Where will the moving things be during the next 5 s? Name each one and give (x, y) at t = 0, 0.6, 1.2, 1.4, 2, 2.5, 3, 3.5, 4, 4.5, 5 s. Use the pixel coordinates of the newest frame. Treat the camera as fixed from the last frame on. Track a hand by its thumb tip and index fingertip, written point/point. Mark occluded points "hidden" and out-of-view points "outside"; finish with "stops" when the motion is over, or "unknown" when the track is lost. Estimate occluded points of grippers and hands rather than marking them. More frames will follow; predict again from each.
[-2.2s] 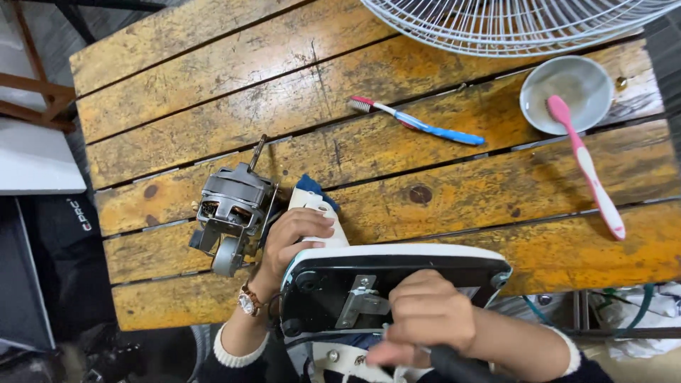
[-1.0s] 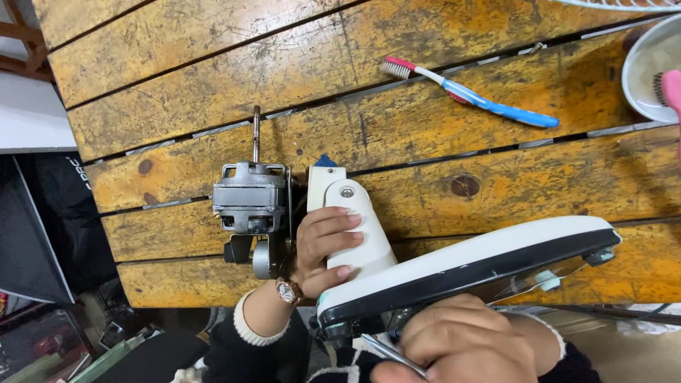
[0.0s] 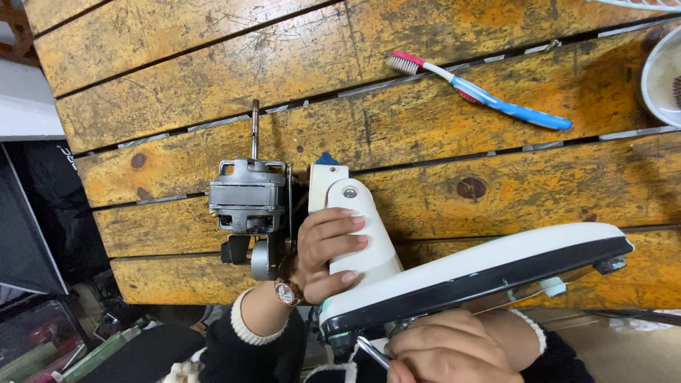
white fan stand with black base and exposed motor: (385, 281) (386, 280) (385, 281) (386, 282) (386, 283) (365, 281) (366, 280) (363, 277) stops
black-handled screwdriver: (376, 353) (377, 354) (375, 354) (370, 358) (383, 365) outside outside (337, 356) outside (324, 357) outside
left hand: (351, 270)/(361, 242) (351, 271)/(361, 241) (351, 271)/(360, 242) (352, 273)/(361, 244) (354, 271)/(363, 243) (371, 268)/(353, 275) (373, 275)/(351, 281) (372, 275)/(345, 280) (372, 276)/(344, 276) (372, 279)/(347, 278) (369, 270)/(355, 280)
right hand: (384, 348)/(399, 370) (387, 346)/(399, 372) (382, 352)/(393, 368) (378, 351)/(396, 368) outside/(406, 375) (332, 348)/outside (342, 345)/outside (344, 336)/outside (341, 337)/outside (330, 336)/outside (334, 333)/(380, 376)

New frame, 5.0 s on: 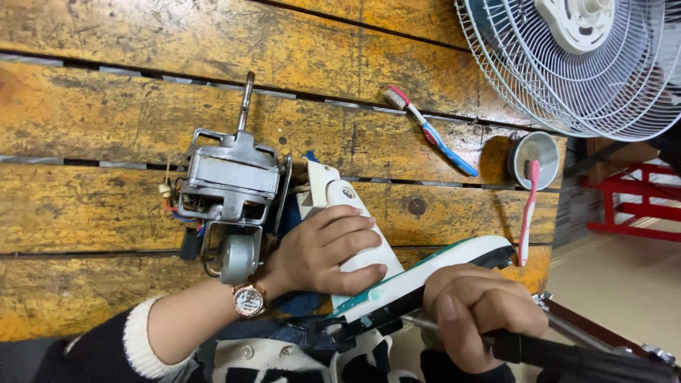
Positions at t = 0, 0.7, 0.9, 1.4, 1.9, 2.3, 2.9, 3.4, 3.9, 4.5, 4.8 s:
white fan stand with black base and exposed motor: (378, 271) (366, 279) (365, 277) (366, 274) (363, 273) (361, 271) (364, 268) (363, 266) stops
black-handled screwdriver: (521, 349) (541, 348) (538, 346) (510, 362) (474, 344) (538, 335) (549, 329) (546, 320) (497, 342) (502, 336) (527, 353)
right hand: (444, 301)/(483, 330) (435, 298)/(458, 330) (412, 300)/(461, 330) (390, 312)/(443, 338) (355, 328)/(403, 348) (386, 303)/(444, 331) (412, 287)/(438, 319) (401, 294)/(438, 320) (367, 312)/(418, 331) (380, 313)/(406, 335) (395, 363)/(421, 334)

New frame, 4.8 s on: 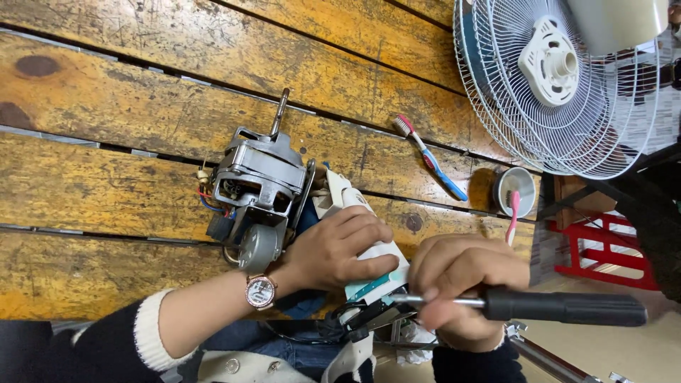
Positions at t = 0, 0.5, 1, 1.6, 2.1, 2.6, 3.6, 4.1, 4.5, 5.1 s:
white fan stand with black base and exposed motor: (372, 259) (373, 258) (372, 258) (373, 257) (371, 255) (372, 255) (419, 265) (416, 259) stops
black-handled screwdriver: (527, 306) (536, 323) (525, 334) (525, 291) (513, 303) (546, 281) (495, 365) (486, 362) (474, 368) (472, 369)
left hand: (386, 252)/(395, 258) (386, 250)/(397, 256) (386, 252)/(396, 258) (389, 252)/(397, 257) (387, 253)/(396, 258) (387, 249)/(398, 253) (401, 249)/(407, 235) (403, 249)/(406, 237) stops
right hand: (420, 319)/(438, 302) (433, 283)/(444, 306) (423, 295)/(437, 313) (397, 270)/(455, 299) (395, 261)/(448, 293) (505, 268)/(457, 261) (467, 294)/(464, 332) (469, 295)/(465, 308) (462, 301)/(434, 314) (453, 310)/(449, 332)

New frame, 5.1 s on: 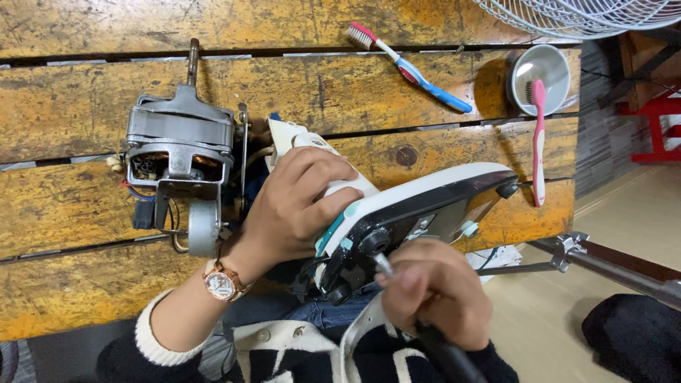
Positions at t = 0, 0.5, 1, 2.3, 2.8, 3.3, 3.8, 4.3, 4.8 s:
white fan stand with black base and exposed motor: (372, 211) (371, 211) (374, 221) (422, 199) (441, 241) (444, 181) (459, 227) (369, 199) (387, 204)
black-handled screwdriver: (436, 343) (485, 341) (517, 225) (511, 185) (501, 185) (506, 179) (515, 173) (520, 174) (525, 179)
blue cloth: (253, 188) (253, 188) hidden (398, 267) (413, 234) (413, 238) (439, 225) outside (328, 181)
left hand: (352, 206)/(356, 190) (352, 202)/(358, 190) (317, 196)/(328, 177) (397, 307)/(414, 265) (367, 230)/(418, 191) (349, 245)/(427, 189) (396, 199)/(411, 219) outside (340, 254)/(360, 209)
right hand: (406, 273)/(414, 296) (496, 320)/(463, 274) (500, 143)/(463, 168) (503, 120)/(463, 150) (500, 118)/(463, 138) (499, 116)/(459, 150) (501, 111)/(457, 149) (500, 107)/(458, 145) (503, 108)/(460, 156)

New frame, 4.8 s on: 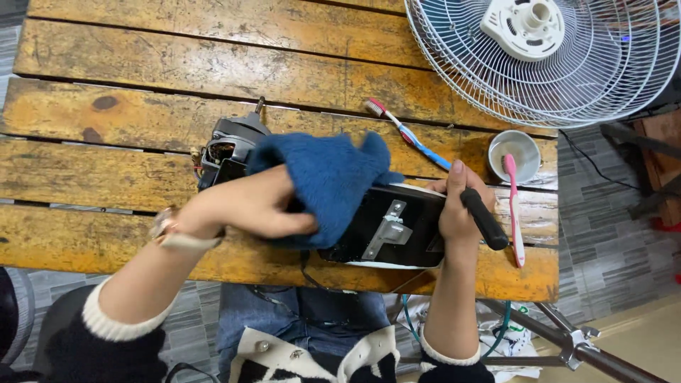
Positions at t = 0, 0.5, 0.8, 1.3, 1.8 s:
white fan stand with black base and exposed motor: (372, 221) (373, 221) (391, 229) (424, 240) (376, 231)
black-handled screwdriver: (481, 216) (484, 214) (480, 223) (478, 230) (477, 230)
blue cloth: (325, 179) (332, 168) (347, 176) (375, 194) (317, 169)
left hand: (321, 226)/(342, 202) (336, 188)/(351, 176) (351, 237)/(369, 206) (348, 243)/(350, 257) (332, 213)/(322, 199)
right hand: (463, 159)/(434, 193) (462, 159)/(431, 188) (462, 163)/(429, 192) (456, 171)/(431, 190) (458, 168)/(429, 193)

